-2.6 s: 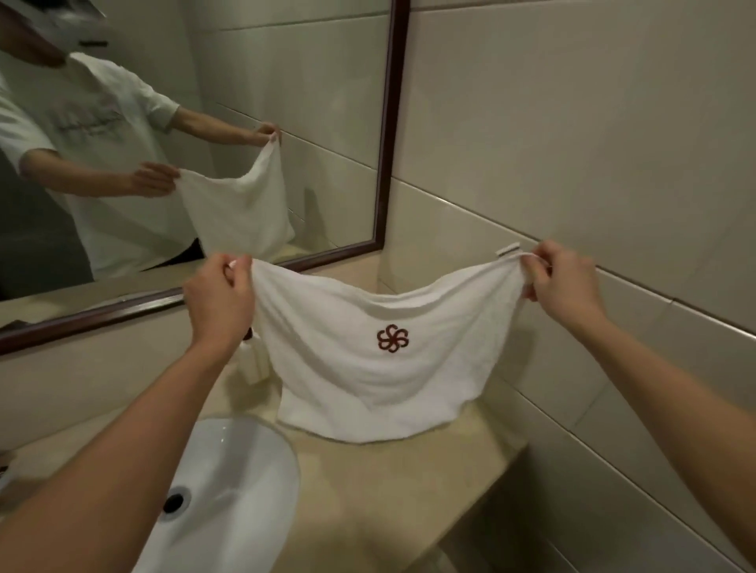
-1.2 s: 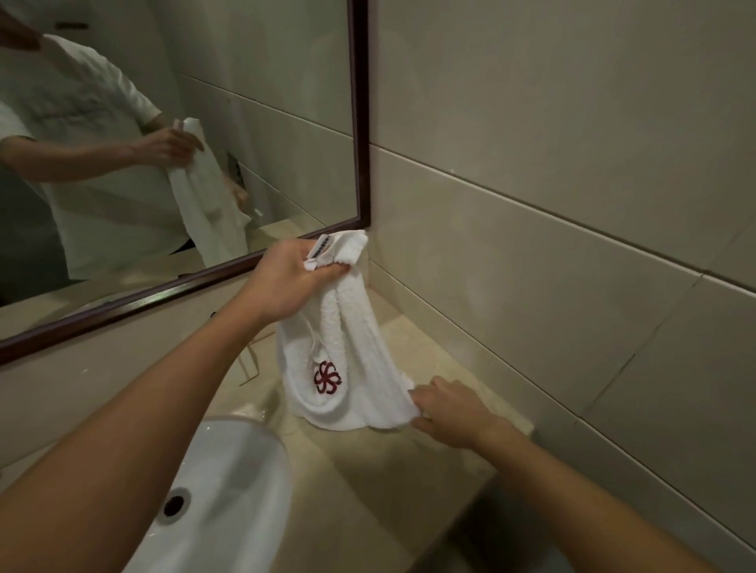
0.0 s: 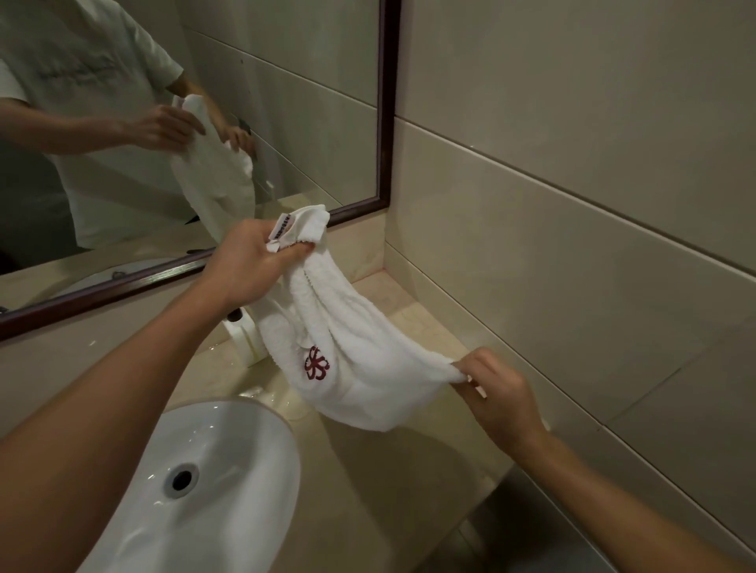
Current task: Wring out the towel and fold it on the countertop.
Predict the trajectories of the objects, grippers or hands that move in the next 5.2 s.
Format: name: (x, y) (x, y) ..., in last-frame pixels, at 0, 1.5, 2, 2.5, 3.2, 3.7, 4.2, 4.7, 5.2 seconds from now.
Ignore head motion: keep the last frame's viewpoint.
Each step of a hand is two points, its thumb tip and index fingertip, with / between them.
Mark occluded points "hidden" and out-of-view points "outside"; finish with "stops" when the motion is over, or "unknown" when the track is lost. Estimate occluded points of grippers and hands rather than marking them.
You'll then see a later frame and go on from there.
white towel with red flower logo: (339, 345) (352, 338) (344, 352) (370, 352) (399, 313) (412, 364) (342, 338) (371, 366) (368, 369)
left hand: (312, 242)/(300, 258) (362, 257)/(340, 274) (389, 282)/(370, 293) (293, 279)/(309, 263) (236, 231)/(227, 239) (269, 214)/(254, 225) (359, 227)/(333, 138) (334, 275)/(326, 282) (295, 296)/(298, 302)
right hand: (453, 368)/(454, 369) (431, 319)/(456, 276) (393, 264)/(385, 258) (475, 244)/(475, 251) (593, 211)/(580, 215) (534, 250)/(487, 242) (379, 243)/(376, 246) (388, 241)/(373, 243) (439, 285)/(439, 280)

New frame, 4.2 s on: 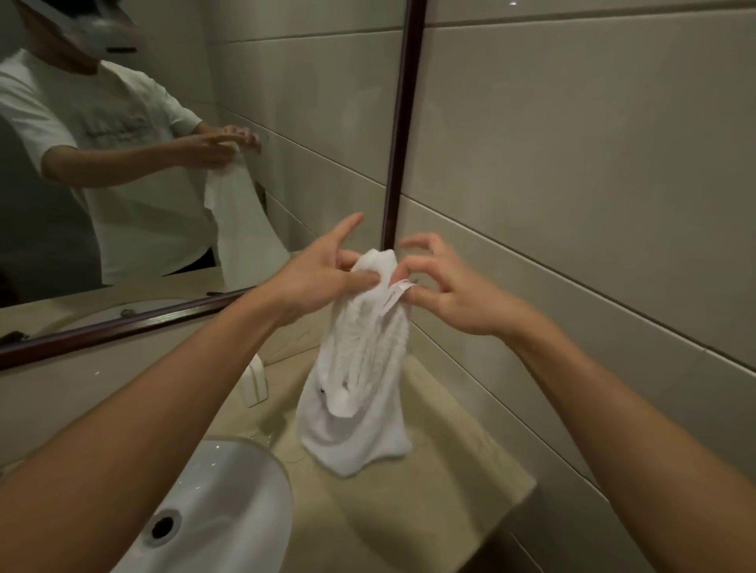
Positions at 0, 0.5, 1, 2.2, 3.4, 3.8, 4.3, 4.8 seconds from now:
white towel with red flower logo: (358, 369) (381, 399) (375, 403) (371, 329) (377, 457) (371, 425) (331, 385) (327, 375)
left hand: (378, 279)/(361, 212) (349, 318)/(342, 323) (314, 334)/(316, 340) (311, 270)/(324, 264) (335, 397)/(315, 408) (329, 391)/(321, 387) (293, 361)/(286, 367) (317, 355)/(297, 354)
right hand: (393, 292)/(392, 294) (398, 292)/(385, 293) (437, 331)/(437, 327) (423, 261)/(410, 255) (394, 407)/(422, 406) (380, 384)/(388, 381) (348, 349)/(349, 341) (338, 359)/(342, 352)

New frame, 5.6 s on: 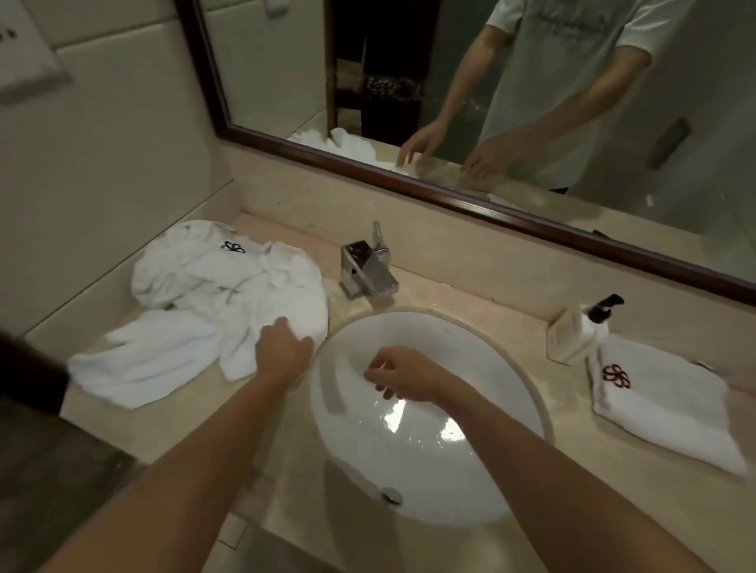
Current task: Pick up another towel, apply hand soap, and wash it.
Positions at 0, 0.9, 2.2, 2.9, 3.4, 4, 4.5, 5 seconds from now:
white towel with small tag: (281, 310) (309, 322) (477, 427) (539, 377) (550, 371) (510, 391) (443, 392) (411, 403)
left hand: (311, 337)/(284, 325) (376, 338)/(366, 342) (431, 362)/(427, 377) (565, 306)/(564, 315) (574, 301)/(580, 312) (490, 332)/(500, 343) (420, 383)/(428, 396) (409, 366)/(418, 381)
right hand: (367, 373)/(372, 376) (352, 323)/(348, 327) (541, 402)/(531, 409) (628, 317)/(632, 288) (627, 337)/(612, 298) (522, 411)/(484, 422) (441, 384)/(432, 383) (432, 372)/(415, 380)

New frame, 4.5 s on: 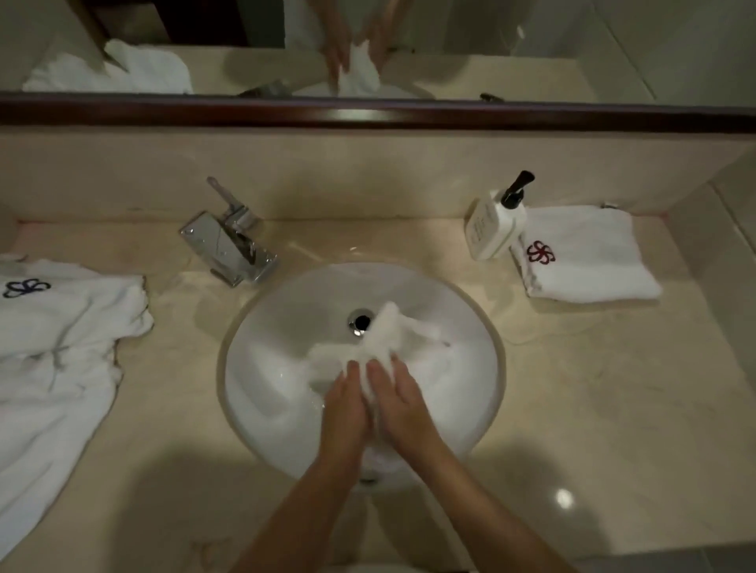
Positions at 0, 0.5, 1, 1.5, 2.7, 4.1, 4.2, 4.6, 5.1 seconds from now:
white towel with small tag: (378, 360) (350, 380) (365, 373) (377, 387) (349, 389) (347, 357) (351, 360) (363, 371) (371, 396)
left hand: (349, 362)/(365, 366) (330, 347)/(349, 353) (356, 347)/(375, 365) (382, 390)/(397, 405) (324, 378)/(335, 380) (318, 330)/(341, 345) (339, 354)/(359, 374) (345, 351)/(357, 381) (301, 376)/(330, 364)
right hand: (371, 359)/(362, 358) (360, 336)/(347, 347) (387, 315)/(372, 326) (396, 389)/(383, 392) (354, 399)/(349, 413) (342, 342)/(327, 356) (371, 325)/(358, 337) (392, 330)/(377, 338) (422, 419)/(417, 400)

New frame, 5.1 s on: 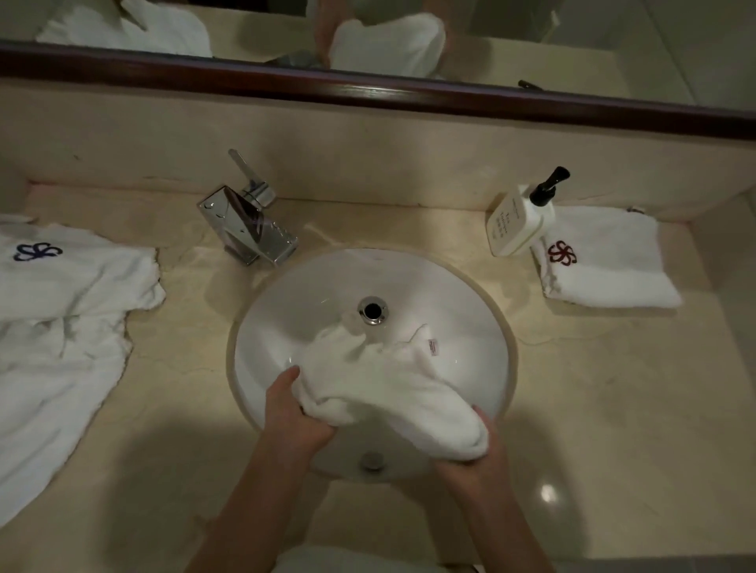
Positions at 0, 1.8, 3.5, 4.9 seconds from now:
white towel with small tag: (384, 388) (377, 389) (397, 403) (396, 387)
left hand: (314, 362)/(343, 352) (321, 357)/(342, 353) (338, 373)/(356, 368) (319, 354)/(338, 355)
right hand: (437, 415)/(429, 394) (430, 364)/(403, 363) (442, 368)/(402, 385) (472, 360)/(463, 366)

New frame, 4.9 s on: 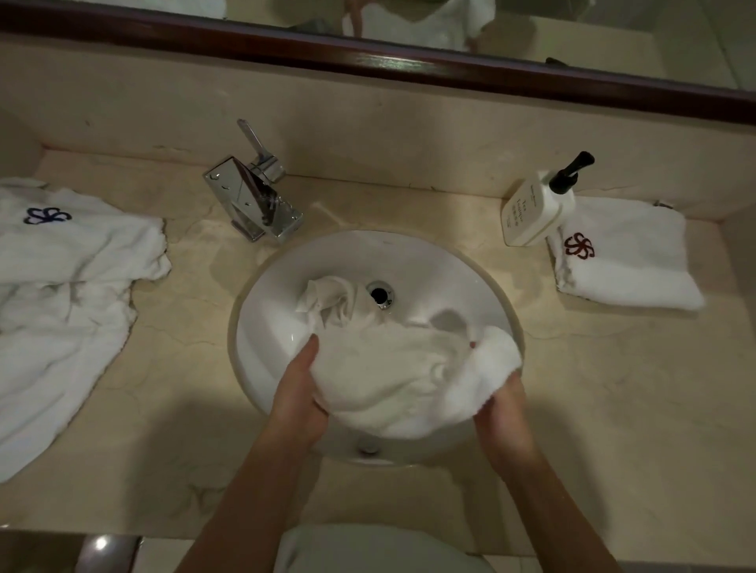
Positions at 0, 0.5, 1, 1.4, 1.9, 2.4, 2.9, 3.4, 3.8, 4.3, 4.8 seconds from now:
white towel with small tag: (396, 372) (370, 341) (371, 350) (380, 373) (339, 333) (371, 322) (395, 352) (391, 370) (392, 362) (367, 372) (365, 348)
left hand: (320, 334)/(340, 337) (371, 327)/(385, 350) (332, 297)/(366, 326) (338, 356)/(365, 355) (335, 301)/(345, 312) (371, 317)/(386, 334) (334, 346)/(356, 331) (393, 325)/(389, 339) (390, 312)/(377, 326) (298, 348)/(329, 338) (367, 339)/(366, 342)
right hand: (476, 350)/(467, 355) (393, 308)/(380, 313) (431, 348)/(404, 326) (434, 363)/(401, 358) (350, 310)/(343, 325) (399, 278)/(379, 295) (434, 352)/(430, 338) (403, 335)/(396, 348) (406, 288)/(392, 306) (444, 386)/(420, 359) (404, 311)/(384, 317)

